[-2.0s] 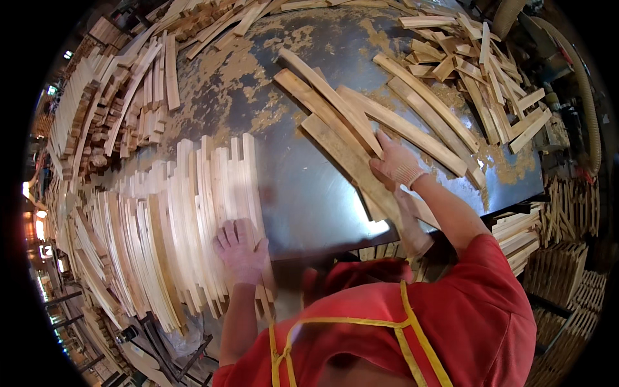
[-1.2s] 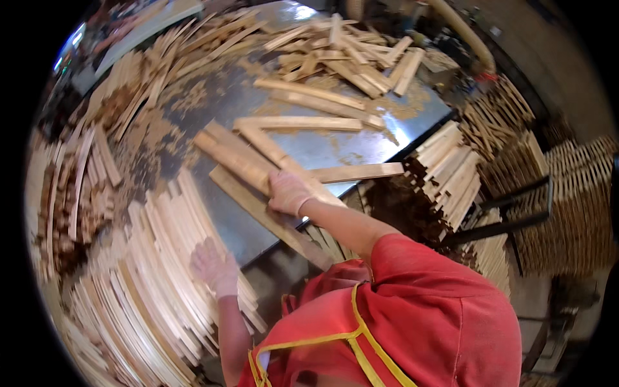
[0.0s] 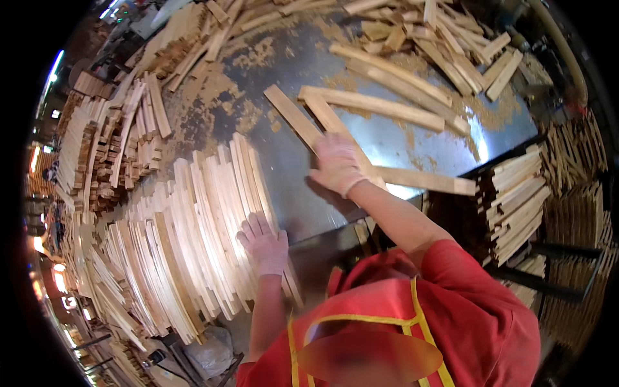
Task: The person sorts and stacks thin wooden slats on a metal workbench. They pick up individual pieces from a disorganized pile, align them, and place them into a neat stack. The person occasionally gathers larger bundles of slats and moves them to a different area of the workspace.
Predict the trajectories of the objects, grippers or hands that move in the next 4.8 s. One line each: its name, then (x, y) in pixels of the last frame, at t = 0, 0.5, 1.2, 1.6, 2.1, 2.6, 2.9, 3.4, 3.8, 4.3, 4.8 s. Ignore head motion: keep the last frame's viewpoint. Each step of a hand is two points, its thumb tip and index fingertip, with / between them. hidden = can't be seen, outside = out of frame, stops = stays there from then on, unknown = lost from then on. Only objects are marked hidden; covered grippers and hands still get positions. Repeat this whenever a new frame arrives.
long pale wooden slat: (340, 135) (340, 135) (280, 212) hidden hidden hidden hidden hidden hidden hidden hidden
light wooden slat: (305, 129) (288, 188) (270, 210) hidden hidden hidden hidden hidden hidden hidden hidden
flat wooden slat: (422, 180) (422, 180) (422, 180) (353, 172) hidden hidden hidden hidden hidden hidden hidden
loose bundle of wooden slats: hidden hidden hidden hidden (417, 20) (417, 20) (417, 20) (441, 45) (397, 84) (365, 116) (350, 163)
left hand: (282, 232)/(258, 212) (289, 225)/(263, 207) (295, 222)/(270, 203) (294, 226)/(276, 205) (301, 230)/(284, 212) (365, 25)/(351, 16) outside (441, 49)/(425, 38) (404, 115)/(402, 114) (382, 139)/(362, 124) (363, 208)/(329, 182)
right hand: (312, 177)/(313, 158) (306, 226)/(300, 209) (313, 228)/(311, 217) (364, 193)/(370, 178) (359, 146)/(351, 141) (468, 51)/(473, 61) (455, 49)/(459, 65) (453, 50)/(459, 59) (422, 97)/(420, 86) (386, 136)/(383, 108) (359, 180)/(360, 158)

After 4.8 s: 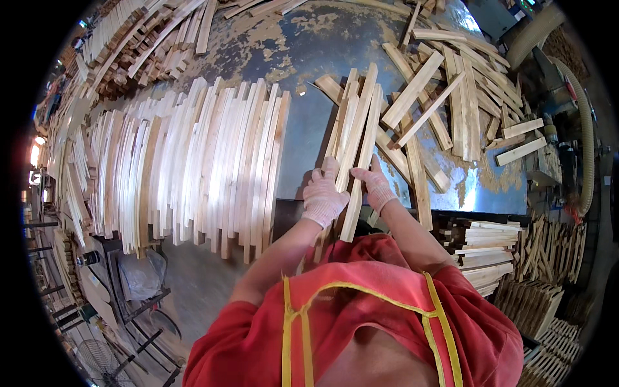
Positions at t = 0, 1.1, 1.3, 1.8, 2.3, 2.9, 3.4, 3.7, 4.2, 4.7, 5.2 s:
loose bundle of wooden slats: (350, 153) (301, 147) (294, 155) (307, 149) (318, 146) (327, 155) (330, 154) (363, 154) (381, 160) (347, 155) (311, 158)
left hand: (343, 196)/(324, 160) (282, 178)/(268, 157) (269, 183)/(270, 168) (320, 188)/(297, 162) (351, 192)/(345, 172) (370, 202)/(352, 182) (337, 198)/(313, 174) (379, 214)/(364, 190) (356, 217)/(338, 192) (305, 212)/(293, 189) (322, 208)/(293, 181)
right hand: (351, 170)/(361, 153) (321, 147)/(324, 142) (313, 153)/(322, 148) (350, 155)/(354, 148) (368, 118)/(374, 112) (392, 162)/(398, 137) (374, 171)/(377, 152) (364, 173)/(384, 143) (378, 174)/(393, 146) (338, 181)/(355, 146) (397, 150)/(415, 135)

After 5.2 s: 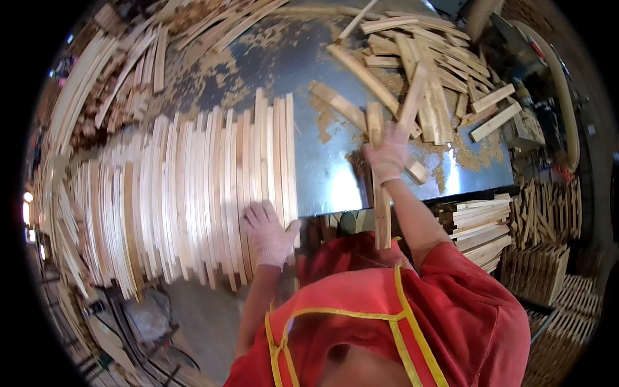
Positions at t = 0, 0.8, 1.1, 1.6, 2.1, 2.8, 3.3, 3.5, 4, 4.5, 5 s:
tan wooden slat: (380, 174) (379, 173) (299, 148) (297, 159) hidden hidden hidden hidden hidden hidden hidden
dull flat wooden slat: (366, 129) (366, 129) (366, 129) (354, 129) (304, 155) hidden hidden hidden hidden hidden hidden
yellowish wooden slat: (369, 82) (369, 82) (369, 82) (371, 115) (318, 151) hidden hidden hidden hidden hidden hidden
bunch of wide wooden slats: (428, 89) (428, 89) (428, 89) (428, 89) (428, 89) (416, 89) (399, 88) (383, 95) (313, 154) hidden hidden
pair of pale wooden slats: (495, 110) (495, 110) (495, 110) (495, 110) (495, 110) (495, 110) (495, 110) (495, 110) (495, 110) (499, 98) (429, 106)
left hand: (298, 222)/(265, 201) (303, 209)/(282, 181) (307, 203)/(285, 175) (304, 205)/(288, 179) (317, 189)/(297, 166) (310, 198)/(294, 171) (306, 200)/(289, 174) (306, 196)/(290, 172) (313, 164)/(294, 139) (310, 167)/(290, 140) (319, 167)/(303, 140)
right hand: (364, 149)/(380, 130) (367, 177)/(381, 158) (317, 149)/(316, 145) (398, 167)/(401, 140) (330, 202)/(327, 194) (414, 105)/(430, 93) (403, 100)/(405, 95) (389, 112)/(401, 97) (443, 117)/(451, 113) (478, 110)/(493, 117) (410, 140)/(413, 131)

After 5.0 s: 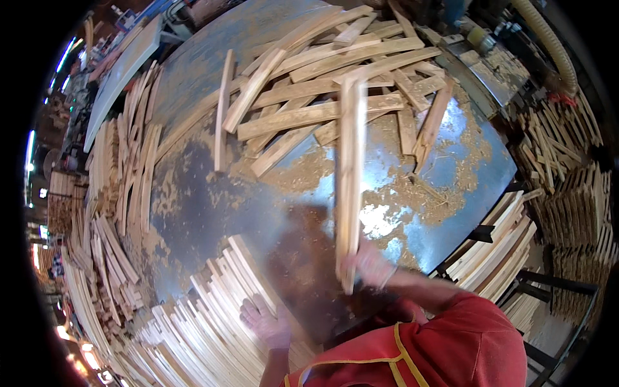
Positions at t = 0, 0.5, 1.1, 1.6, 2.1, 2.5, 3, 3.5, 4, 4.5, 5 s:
pair of pale wooden slats: (350, 184) (277, 283) hidden hidden hidden hidden hidden hidden hidden hidden hidden
golden wooden slat: (324, 89) (324, 89) (292, 127) (347, 211) (299, 224) (292, 288) (285, 281) hidden hidden hidden hidden
long dusty wooden slat: (319, 114) (319, 114) (314, 155) (304, 196) (289, 184) (286, 281) hidden hidden hidden hidden hidden
long brown wooden slat: hidden hidden hidden (294, 182) (294, 182) (294, 182) (294, 182) (294, 182) (294, 182) (305, 204) (307, 288)
thin pale wooden slat: (222, 110) (222, 110) (222, 110) (222, 110) (222, 110) (222, 110) (222, 110) (218, 126) (295, 256) (294, 268) (294, 268)
thick pale wooden slat: (253, 90) (253, 90) (253, 90) (253, 90) (253, 90) (253, 90) (240, 100) (235, 113) hidden hidden hidden
left hand: (280, 309)/(252, 297) (293, 301)/(265, 283) (295, 303)/(269, 285) (298, 300)/(270, 283) (294, 292)/(268, 279) (301, 282)/(267, 266) (302, 287)/(276, 271) (301, 286)/(275, 269) (301, 286)/(269, 271) (316, 294)/(287, 274) (317, 286)/(291, 268)
right hand: (343, 259)/(347, 229) (337, 150)/(328, 129) (348, 154)/(346, 132) (378, 239)/(374, 199) (317, 241)/(309, 211) (310, 294)/(309, 282) (237, 113)/(241, 111) (225, 136)/(235, 133) (346, 319)/(332, 294) (327, 248)/(327, 220) (423, 137)/(439, 136)

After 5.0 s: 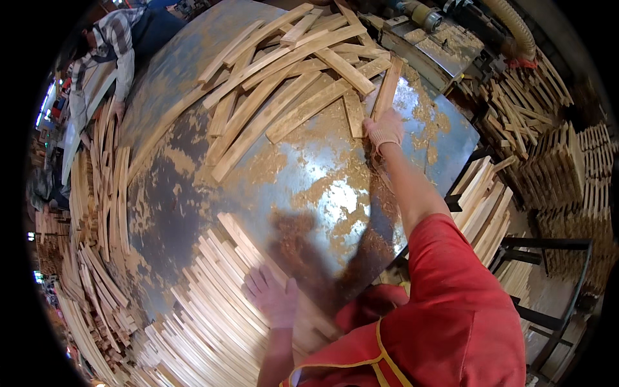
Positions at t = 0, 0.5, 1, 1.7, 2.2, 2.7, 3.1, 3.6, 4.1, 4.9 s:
wooden slat with splintered end: (386, 97) (386, 157) (339, 215) (367, 203) (310, 223) (272, 268) (272, 268) hidden hidden hidden
bunch of tan wooden slats: (263, 121) (263, 121) (263, 121) (263, 121) (263, 121) (250, 130) (263, 134) (358, 148) (366, 221) (292, 278)
left hand: (291, 282)/(262, 267) (292, 281)/(262, 267) (288, 276)/(261, 262) (286, 274)/(258, 259) (293, 284)/(267, 270) (296, 288)/(269, 271) (296, 288)/(271, 273) (294, 286)/(268, 270) (289, 321)/(265, 309) (328, 299)/(303, 280)
right hand: (371, 119)/(388, 115) (382, 191)/(376, 184) (385, 184)/(371, 163) (403, 267)/(397, 249) (344, 285)/(339, 275) (238, 130)/(233, 118) (246, 137)/(254, 125) (378, 200)/(385, 164) (393, 258)/(386, 226) (262, 155)/(277, 133)

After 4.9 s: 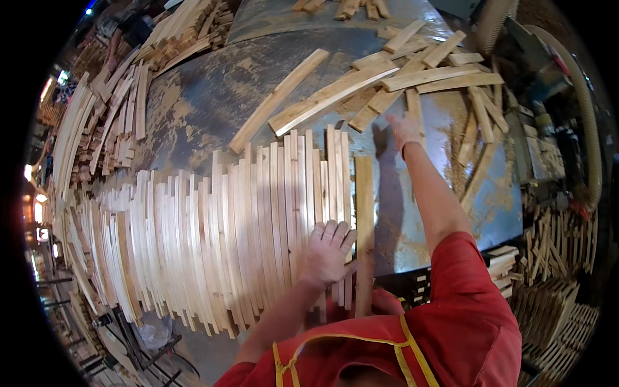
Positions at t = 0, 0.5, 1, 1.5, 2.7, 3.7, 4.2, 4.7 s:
bunch of tan wooden slats: (350, 223) (350, 223) (358, 237) hidden hidden hidden hidden hidden
pair of narrow wooden slats: (414, 121) (425, 132) (407, 239) (364, 234) hidden hidden hidden hidden
large bundle of aligned slats: hidden hidden (329, 216) (329, 216) (355, 216) (349, 213) (354, 206) (346, 220)
left hand: (358, 263)/(353, 232) (356, 264)/(351, 236) (374, 301)/(374, 287) (310, 347)/(306, 336) (317, 246)/(308, 229) (132, 280)/(120, 272) (302, 272)/(292, 247) (330, 226)/(302, 213)
right hand: (383, 117)/(400, 113) (427, 165)/(434, 142) (419, 279)/(411, 272) (374, 256)/(383, 238) (382, 197)/(382, 188) (333, 267)/(338, 246) (398, 192)/(402, 193) (371, 208)/(378, 201)

